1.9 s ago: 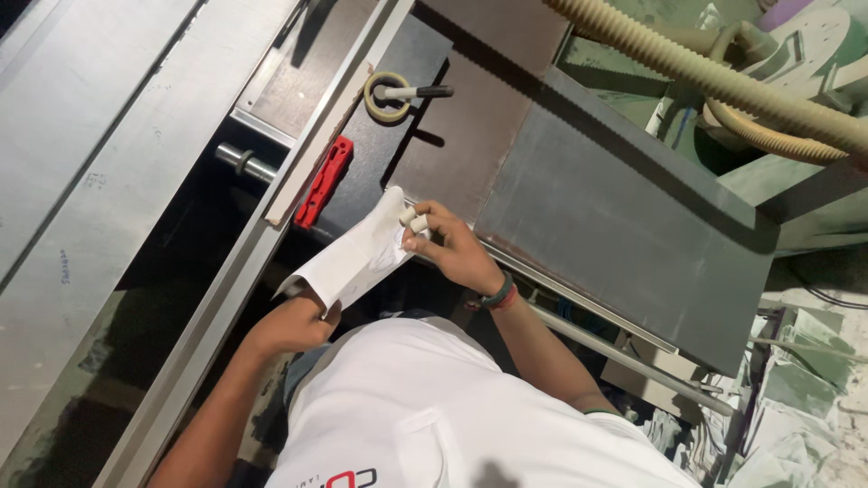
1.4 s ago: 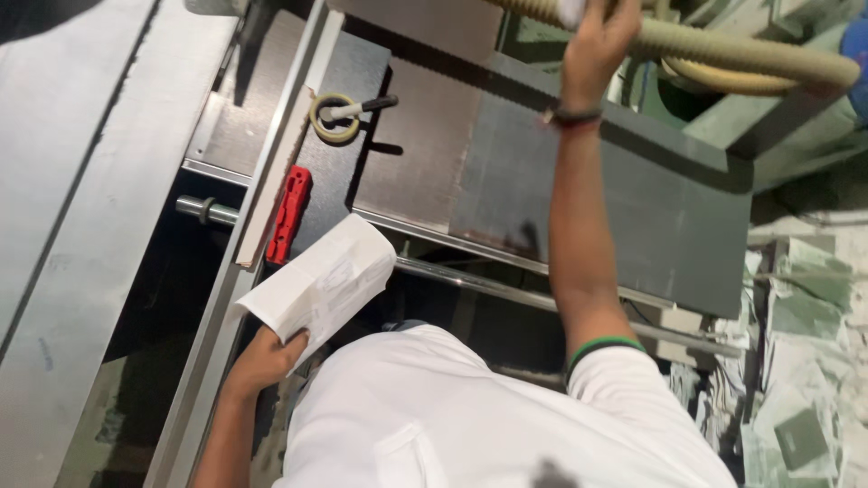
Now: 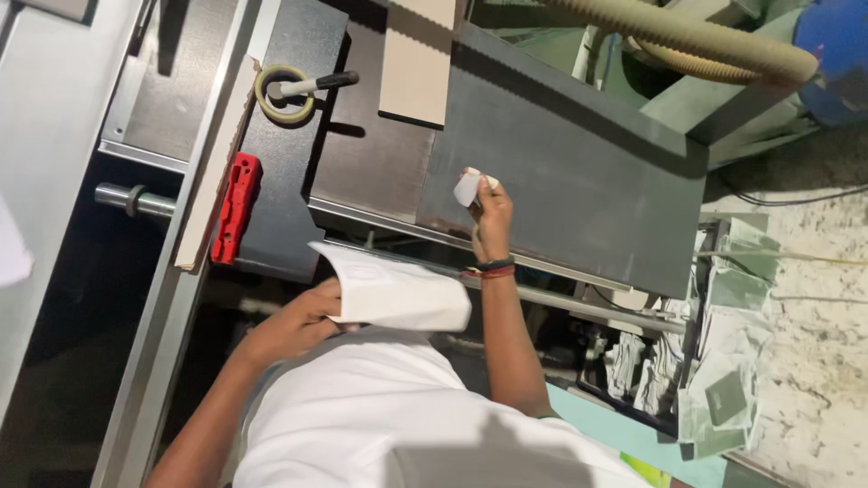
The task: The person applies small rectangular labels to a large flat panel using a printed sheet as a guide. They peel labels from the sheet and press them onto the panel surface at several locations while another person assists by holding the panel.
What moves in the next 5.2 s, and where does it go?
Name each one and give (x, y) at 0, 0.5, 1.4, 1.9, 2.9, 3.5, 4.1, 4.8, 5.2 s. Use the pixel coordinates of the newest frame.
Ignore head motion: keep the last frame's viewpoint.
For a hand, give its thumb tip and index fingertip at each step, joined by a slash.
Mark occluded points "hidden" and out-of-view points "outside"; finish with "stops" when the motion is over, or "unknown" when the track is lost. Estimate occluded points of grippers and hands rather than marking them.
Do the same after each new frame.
printed label sheet: (399, 291) (420, 253) (420, 202) (419, 201) (425, 197) (421, 203) (422, 197) stops
small white label: (467, 188) (486, 145) (350, 38) (371, 0) (411, 50) (412, 42) (412, 39) stops
left hand: (343, 329)/(355, 325) (404, 227)/(406, 192) (420, 177)/(406, 172) (415, 174)/(398, 178) (415, 166)/(404, 164) (415, 169)/(404, 163) (417, 164)/(406, 153) (418, 159)/(401, 158) (411, 159)/(403, 135)
right hand: (487, 182)/(476, 176) (504, 135)/(487, 130) (344, 20)/(339, 3) (358, 7)/(362, 13) (414, 61)/(420, 52) (390, 81)/(391, 43) (387, 64)/(395, 29) (404, 50)/(420, 38) (397, 77)/(402, 74)

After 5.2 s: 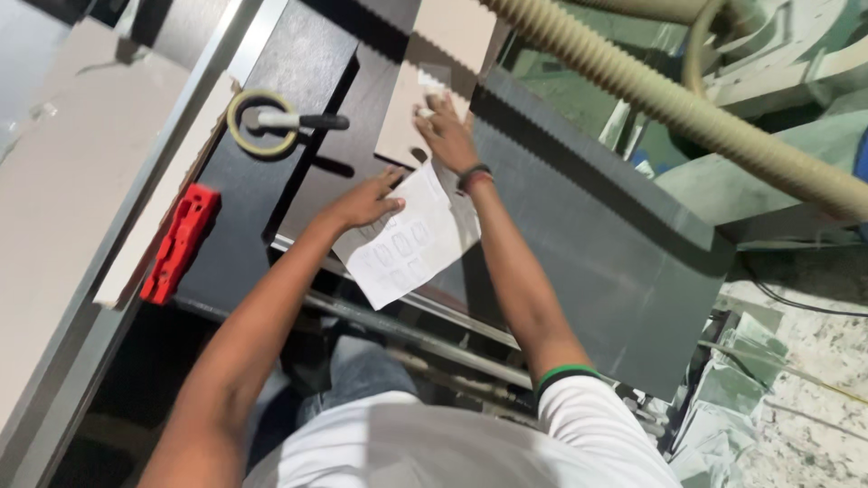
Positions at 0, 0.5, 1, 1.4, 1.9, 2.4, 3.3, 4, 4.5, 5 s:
printed label sheet: (410, 237) (342, 295) (410, 280) (394, 295) (403, 315) (452, 298) (476, 296) (309, 274) (180, 352) (126, 381)
long wide beige laminate panel: (71, 203) (71, 203) outside outside (56, 125) outside outside hidden hidden hidden
left hand: (407, 203)/(406, 171) (296, 269)/(317, 274) outside outside/(23, 444) (85, 319)/(103, 288) (192, 135)/(205, 105) outside (225, 219)/(255, 217) (81, 340)/(123, 308) (28, 357)/(67, 330)
right hand: (407, 115)/(416, 109) (406, 265)/(396, 253) (454, 273)/(460, 256) (437, 290)/(452, 266) (445, 325)/(470, 306) (492, 317)/(516, 308) (510, 325)/(531, 315) (379, 295)/(405, 258) (296, 350)/(315, 308) (279, 378)/(284, 328)

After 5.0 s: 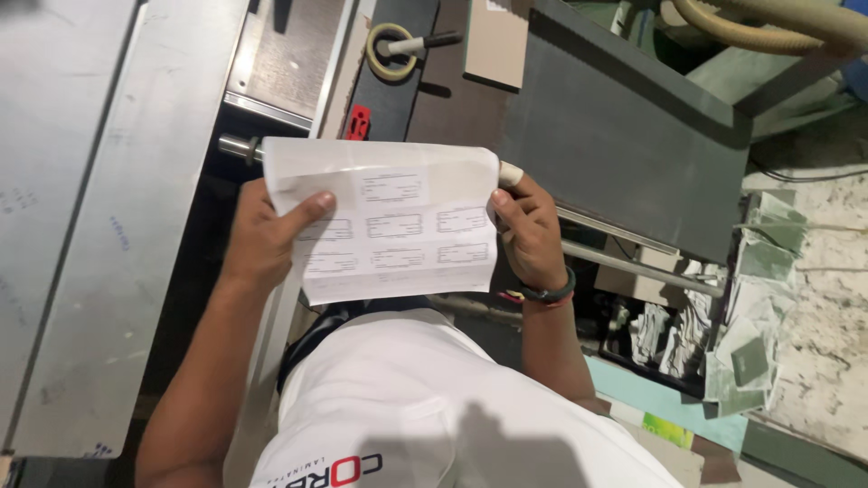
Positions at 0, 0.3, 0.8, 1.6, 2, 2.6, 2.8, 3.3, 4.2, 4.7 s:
printed label sheet: (387, 217) (379, 226) (400, 238) (397, 234) (377, 223) (390, 217) (383, 219) (388, 220) (395, 188) (393, 197)
left hand: (331, 199)/(335, 191) (320, 209)/(328, 197) (326, 205)/(354, 211) (311, 211)/(351, 218) (322, 227)/(332, 209) (336, 255)/(341, 234) (326, 260)/(330, 239) (326, 262)/(331, 240) (321, 252)/(323, 197) (321, 244)/(318, 186)
right hand: (495, 191)/(481, 165) (498, 207)/(482, 180) (489, 209)/(483, 179) (490, 212)/(484, 183) (486, 253)/(480, 224) (478, 217)/(474, 187) (477, 228)/(473, 201) (478, 228)/(475, 203) (482, 179)/(479, 149) (467, 155)/(462, 136)

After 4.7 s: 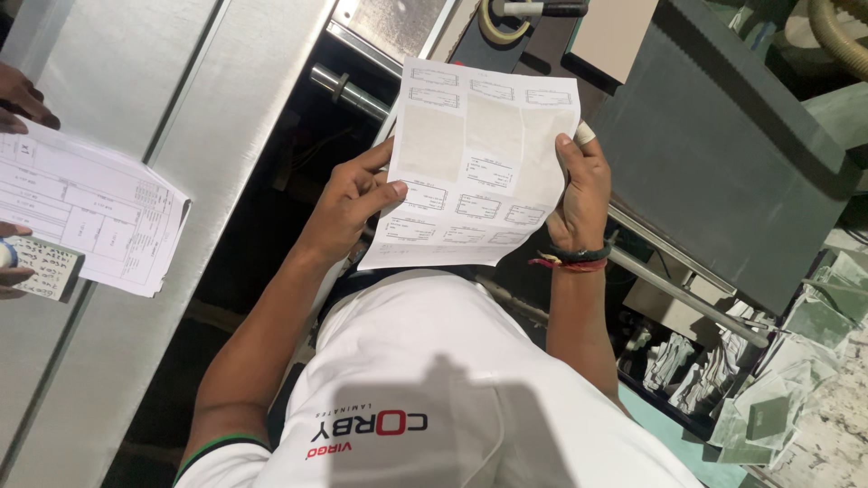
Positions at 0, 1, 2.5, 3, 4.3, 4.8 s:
printed label sheet: (477, 163) (446, 184) (415, 180) stops
left hand: (402, 192)/(408, 134) (364, 174)/(368, 124) (332, 174)/(322, 113) (335, 167)/(327, 111) (336, 169)/(345, 133) (334, 168)/(353, 156)
right hand: (562, 138)/(560, 117) (525, 189)/(536, 133) (522, 229)/(521, 140) (517, 223)/(521, 136) (515, 217)/(524, 134) (513, 216)/(522, 131)

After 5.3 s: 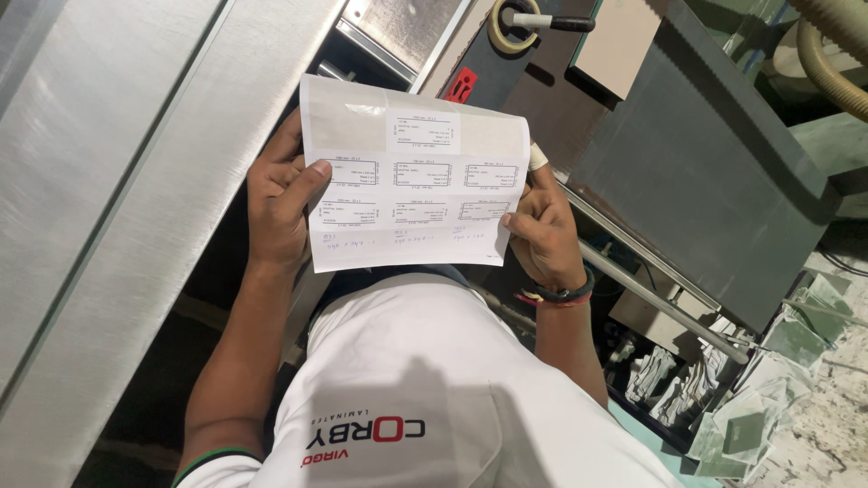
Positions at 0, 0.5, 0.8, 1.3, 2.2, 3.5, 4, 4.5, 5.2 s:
printed label sheet: (414, 174) (396, 174) (394, 168) (396, 165) (438, 171) (416, 191) (384, 170) (402, 160) (417, 194)
left hand: (326, 167)/(345, 164) (334, 164)/(341, 130) (335, 168)/(336, 126) (336, 176)/(335, 126) (364, 192)/(368, 157) (345, 181)/(353, 167) (311, 143)/(323, 125) (332, 159)/(348, 146) (346, 175)/(364, 163)
right hand: (508, 222)/(515, 137) (498, 234)/(482, 206) (494, 242)/(478, 224) (492, 252)/(476, 204) (498, 201)/(494, 168) (479, 211)/(475, 180) (481, 208)/(475, 160) (491, 193)/(493, 148) (500, 183)/(504, 144)

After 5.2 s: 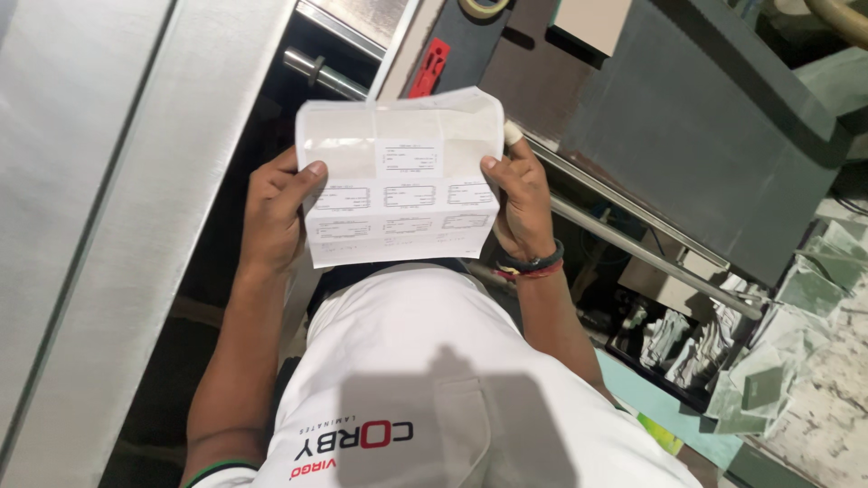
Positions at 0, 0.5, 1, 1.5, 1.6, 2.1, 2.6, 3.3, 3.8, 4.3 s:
printed label sheet: (400, 179) (408, 179) (411, 179) (412, 179) (413, 182) (411, 182) (382, 170) (378, 168) stops
left hand: (323, 166)/(341, 151) (329, 186)/(344, 144) (336, 202)/(347, 148) (336, 214)/(339, 136) (335, 215)/(340, 136) (332, 214)/(336, 132) (304, 198)/(312, 124) (300, 200)/(312, 140) (294, 200)/(306, 144) (299, 199)/(305, 129)
right hand: (486, 159)/(488, 118) (488, 147)/(490, 109) (490, 146)/(491, 107) (492, 146)/(493, 109) (491, 145)/(493, 108) (491, 149)/(487, 109) (453, 187)/(445, 133) (443, 192)/(438, 133) (463, 196)/(446, 133) (465, 164)/(447, 136)

